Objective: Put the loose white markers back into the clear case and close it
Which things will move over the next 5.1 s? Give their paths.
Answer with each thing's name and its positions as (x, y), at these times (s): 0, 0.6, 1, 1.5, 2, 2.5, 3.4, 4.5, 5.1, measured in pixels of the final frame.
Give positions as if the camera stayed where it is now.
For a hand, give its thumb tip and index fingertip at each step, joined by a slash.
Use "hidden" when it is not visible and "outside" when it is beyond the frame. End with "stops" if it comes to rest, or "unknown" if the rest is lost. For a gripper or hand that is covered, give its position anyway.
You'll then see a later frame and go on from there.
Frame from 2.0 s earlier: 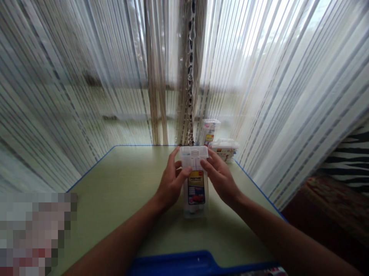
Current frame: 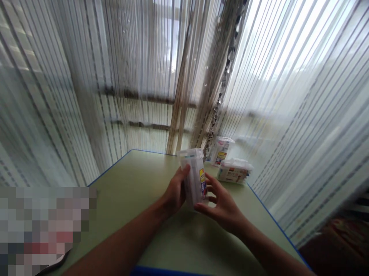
clear plastic marker case with yellow label: (194, 179) (200, 176) (200, 176) (197, 175) (198, 175) (201, 175) (205, 169) (211, 169) (210, 173)
left hand: (191, 163)/(199, 163) (194, 172)/(198, 165) (191, 166)/(200, 171) (193, 164)/(200, 168) (199, 171)/(197, 165) (205, 181)/(201, 166) (207, 187)/(201, 168) (208, 183)/(204, 172) (210, 188)/(209, 173)
right hand: (196, 207)/(201, 174) (204, 198)/(204, 171) (209, 196)/(201, 175) (208, 194)/(200, 177) (201, 206)/(199, 180) (203, 199)/(203, 179) (203, 194)/(208, 171) (203, 196)/(211, 176) (207, 201)/(206, 179)

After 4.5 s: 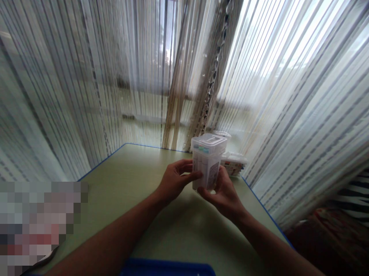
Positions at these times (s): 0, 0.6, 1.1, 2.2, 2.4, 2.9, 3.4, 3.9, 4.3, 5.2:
clear plastic marker case with yellow label: (207, 162) (206, 165) (206, 164) (212, 164) (211, 165) (214, 166) (212, 171) (209, 168) (208, 178) (204, 166)
left hand: (203, 175)/(200, 164) (205, 179)/(205, 165) (207, 182)/(196, 164) (205, 177)/(197, 164) (207, 180)/(201, 163) (209, 188)/(202, 165) (206, 189)/(200, 165) (202, 182)/(198, 164) (197, 182)/(199, 167) (198, 180)/(195, 160)
right hand: (198, 188)/(207, 169) (202, 192)/(202, 171) (204, 188)/(203, 166) (206, 188)/(206, 171) (207, 189)/(204, 172) (209, 188)/(206, 177) (206, 184)/(206, 171) (226, 166)/(220, 156) (221, 174)/(220, 167) (227, 162)/(217, 156)

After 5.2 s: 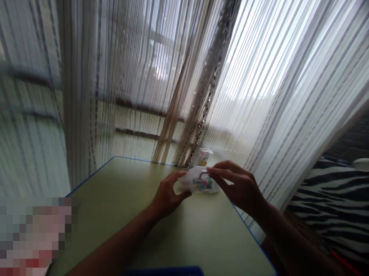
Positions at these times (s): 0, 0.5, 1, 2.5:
clear plastic marker case with yellow label: (196, 180) (193, 172) (184, 169) (209, 148)
left hand: (190, 193)/(188, 175) (190, 184)/(185, 169) (184, 166)/(180, 170) (211, 127)/(199, 136)
right hand: (213, 177)/(206, 172) (213, 171)/(210, 150) (204, 176)/(191, 173) (218, 130)/(210, 137)

